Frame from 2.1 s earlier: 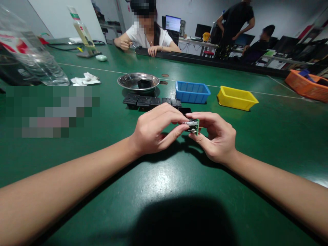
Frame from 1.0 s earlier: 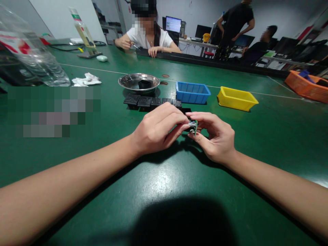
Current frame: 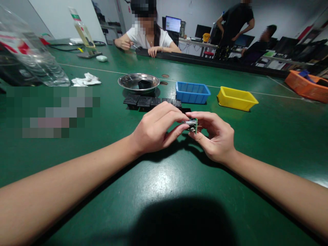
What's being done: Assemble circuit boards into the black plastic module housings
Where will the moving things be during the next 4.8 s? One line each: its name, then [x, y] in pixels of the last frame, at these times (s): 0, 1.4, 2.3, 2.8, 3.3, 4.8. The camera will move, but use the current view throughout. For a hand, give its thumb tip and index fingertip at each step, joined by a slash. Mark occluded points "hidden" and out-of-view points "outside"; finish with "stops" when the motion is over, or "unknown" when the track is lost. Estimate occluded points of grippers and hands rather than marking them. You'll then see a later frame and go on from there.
small green circuit board: [194, 126] [190, 125] [191, 124] [189, 123] [188, 125] [184, 123]
left hand: [188, 127]/[189, 123] [187, 125]/[186, 124] [186, 122]/[184, 125] [184, 125]/[182, 129] [188, 127]/[178, 129] [188, 121]/[179, 124]
right hand: [190, 134]/[189, 118] [188, 134]/[186, 121] [187, 134]/[186, 121] [185, 131]/[184, 120] [183, 133]/[183, 121] [185, 134]/[184, 121]

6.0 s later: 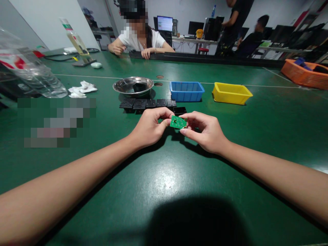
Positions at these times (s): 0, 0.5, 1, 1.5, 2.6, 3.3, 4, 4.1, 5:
small green circuit board: [178, 123] [179, 121] [179, 122] [182, 120] [184, 124] [184, 123] [184, 121] [184, 122] [187, 124]
left hand: [173, 120]/[174, 123] [180, 122]/[174, 121] [175, 121]/[175, 124] [179, 119]/[176, 120] [181, 122]/[178, 126] [181, 122]/[177, 126] [182, 121]/[178, 123] [182, 121]/[178, 124] [182, 125]/[180, 124]

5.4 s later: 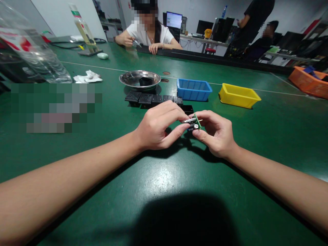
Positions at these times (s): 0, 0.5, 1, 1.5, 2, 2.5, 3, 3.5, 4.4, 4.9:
small green circuit board: [195, 123] [194, 123] [195, 123] [191, 120] [191, 120] [187, 118] [186, 117] [191, 116] [207, 103] [206, 104]
black plastic module housing: [187, 109] [187, 109] [187, 109] [187, 109] [187, 109] [187, 109] [187, 109] [187, 109] [177, 111] [173, 112]
left hand: [189, 127]/[189, 126] [190, 123]/[188, 126] [189, 124]/[189, 126] [187, 120]/[185, 122] [188, 127]/[189, 120] [185, 123]/[185, 114] [185, 124]/[183, 112] [186, 124]/[185, 113] [176, 119]/[175, 113] [177, 121]/[176, 108]
right hand: [190, 133]/[190, 121] [190, 133]/[188, 119] [190, 133]/[189, 120] [187, 129]/[188, 118] [185, 129]/[188, 117] [188, 126]/[188, 112] [188, 124]/[188, 112] [189, 122]/[190, 113] [207, 103]/[209, 103] [204, 106]/[209, 104]

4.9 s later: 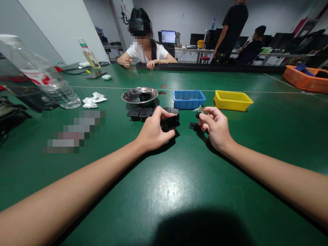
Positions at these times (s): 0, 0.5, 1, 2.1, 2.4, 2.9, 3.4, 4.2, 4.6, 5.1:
small green circuit board: [200, 112] [200, 113] [200, 113] [195, 122] [193, 123] [192, 123] [191, 126] [183, 135] [186, 137] hidden
black plastic module housing: [170, 123] [173, 120] [173, 122] [172, 127] [169, 126] [171, 127] [172, 130] [173, 133] [176, 135] [175, 136]
left hand: [175, 131]/[173, 119] [177, 125]/[166, 129] [178, 129]/[171, 127] [180, 135]/[177, 124] [172, 136]/[176, 124] [175, 135]/[176, 124] [177, 138]/[177, 127] [181, 141]/[185, 129] [186, 145]/[188, 130] [188, 148]/[184, 133]
right hand: [199, 114]/[203, 112] [200, 115]/[205, 113] [199, 115]/[204, 113] [196, 122]/[201, 122] [196, 123]/[198, 120] [193, 123]/[197, 122] [193, 131]/[195, 126] [187, 142]/[181, 137] [190, 136]/[187, 138] [183, 137]/[184, 140]

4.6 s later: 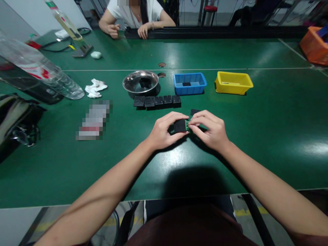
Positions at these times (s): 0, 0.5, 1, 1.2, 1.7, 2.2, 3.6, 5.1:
left hand: [188, 132]/[188, 120] [189, 134]/[185, 123] [189, 134]/[186, 123] [190, 134]/[186, 123] [190, 134]/[183, 126] [190, 133]/[184, 125] [188, 134]/[183, 125] [184, 131]/[186, 121]

